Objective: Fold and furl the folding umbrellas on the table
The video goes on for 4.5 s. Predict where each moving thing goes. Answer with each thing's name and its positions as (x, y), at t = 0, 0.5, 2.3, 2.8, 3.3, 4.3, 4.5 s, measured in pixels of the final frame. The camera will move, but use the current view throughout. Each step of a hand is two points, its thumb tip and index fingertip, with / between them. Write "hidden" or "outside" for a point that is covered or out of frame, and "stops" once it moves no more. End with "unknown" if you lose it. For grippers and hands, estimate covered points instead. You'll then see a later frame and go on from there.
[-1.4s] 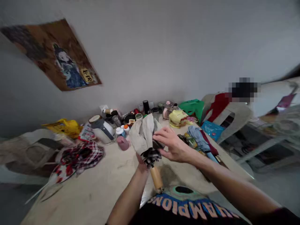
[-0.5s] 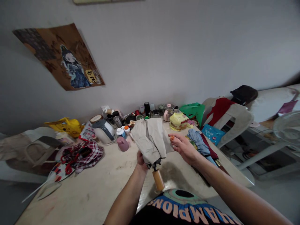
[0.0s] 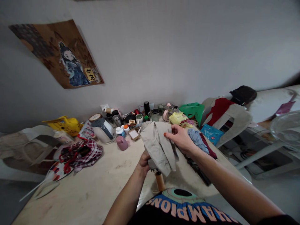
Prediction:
light grey umbrella with wooden handle: (158, 148) (158, 142) hidden (155, 151) (166, 151) (173, 143) (175, 144)
right hand: (166, 132)/(168, 131) (164, 141)/(170, 122) (170, 147)/(169, 147) (164, 143)/(157, 131) (158, 137)/(164, 129) (169, 131)/(174, 126) (173, 131)/(176, 127)

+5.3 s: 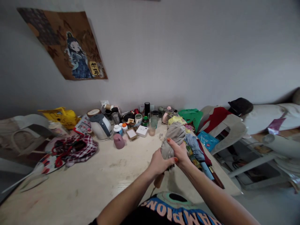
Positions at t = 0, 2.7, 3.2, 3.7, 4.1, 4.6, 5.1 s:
light grey umbrella with wooden handle: (171, 146) (174, 151) (178, 153) (181, 153) (172, 150) (173, 143) (172, 144)
left hand: (177, 159)/(172, 150) (178, 167)/(178, 161) (182, 171)/(181, 164) (182, 173)/(181, 168) (177, 165)/(173, 154) (174, 156)/(167, 147) (170, 156)/(165, 146)

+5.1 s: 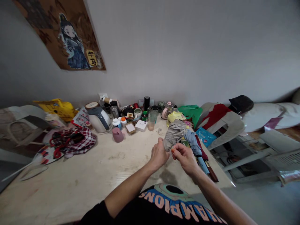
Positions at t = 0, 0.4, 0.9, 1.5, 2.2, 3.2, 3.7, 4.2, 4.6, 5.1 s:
light grey umbrella with wooden handle: (171, 139) (173, 138) (172, 138) (145, 127) (135, 150) (166, 155) (173, 154) (186, 152) stops
left hand: (168, 150)/(163, 141) (166, 151)/(164, 143) (162, 150)/(163, 145) (154, 129)/(152, 130) (146, 151)/(143, 151) (155, 162)/(153, 164) (150, 177)/(149, 177) (162, 176)/(160, 176) (170, 178)/(168, 177) (172, 173)/(171, 172)
right hand: (171, 148)/(174, 154) (171, 147)/(173, 151) (170, 147)/(170, 153) (161, 156)/(162, 148) (152, 170)/(150, 166) (170, 164)/(170, 172) (176, 168)/(176, 165) (197, 165)/(197, 160) (200, 164)/(203, 158) (198, 160)/(199, 158)

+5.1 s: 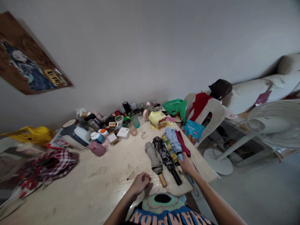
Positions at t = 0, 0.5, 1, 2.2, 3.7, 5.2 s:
light grey umbrella with wooden handle: (155, 160) (155, 160) hidden (151, 160) (125, 160) (62, 191)
light blue umbrella: (174, 142) (144, 154) (125, 154) (58, 201) (42, 207) (42, 207)
left hand: (150, 180)/(150, 179) (142, 155)/(141, 162) (111, 214)/(132, 194) (66, 207)/(56, 213) (128, 162)/(126, 170) (79, 201)/(75, 196)
right hand: (180, 159)/(181, 156) (160, 172)/(156, 162) (137, 179)/(138, 175) (155, 165)/(155, 162) unknown

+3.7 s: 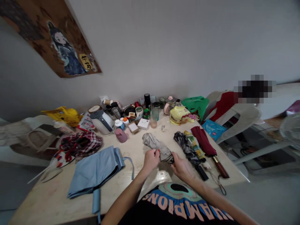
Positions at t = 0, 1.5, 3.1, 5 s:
light grey umbrella with wooden handle: (159, 149) (102, 169) (111, 191) (111, 191)
grey-black camouflage umbrella: (187, 150) (187, 150) (161, 148) (99, 169)
left hand: (159, 150)/(158, 158) (117, 178)/(111, 173) (163, 148)/(160, 157) (121, 180)/(117, 186)

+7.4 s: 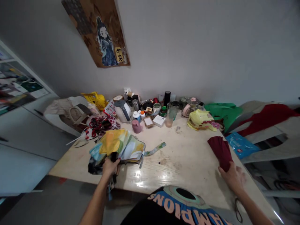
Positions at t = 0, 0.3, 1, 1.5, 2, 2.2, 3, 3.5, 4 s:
maroon umbrella: (222, 154) (224, 158) (181, 143) (180, 141) (170, 143) (176, 138) (188, 139) (193, 155) (183, 157)
left hand: (120, 158)/(116, 157) (114, 156)/(101, 153) (183, 151)/(179, 154) (178, 146)/(175, 153) (180, 148)/(184, 148) (167, 150)/(174, 150) (164, 169)/(163, 171) (169, 161)/(170, 162) (169, 139)/(169, 140)
right hand: (219, 164)/(227, 162) (227, 176)/(232, 174) (193, 173)/(192, 168) (190, 171)/(187, 167) (185, 172)/(183, 166) (187, 165)/(188, 165) (204, 162)/(201, 164) (200, 152)/(203, 158) (198, 139)/(201, 143)

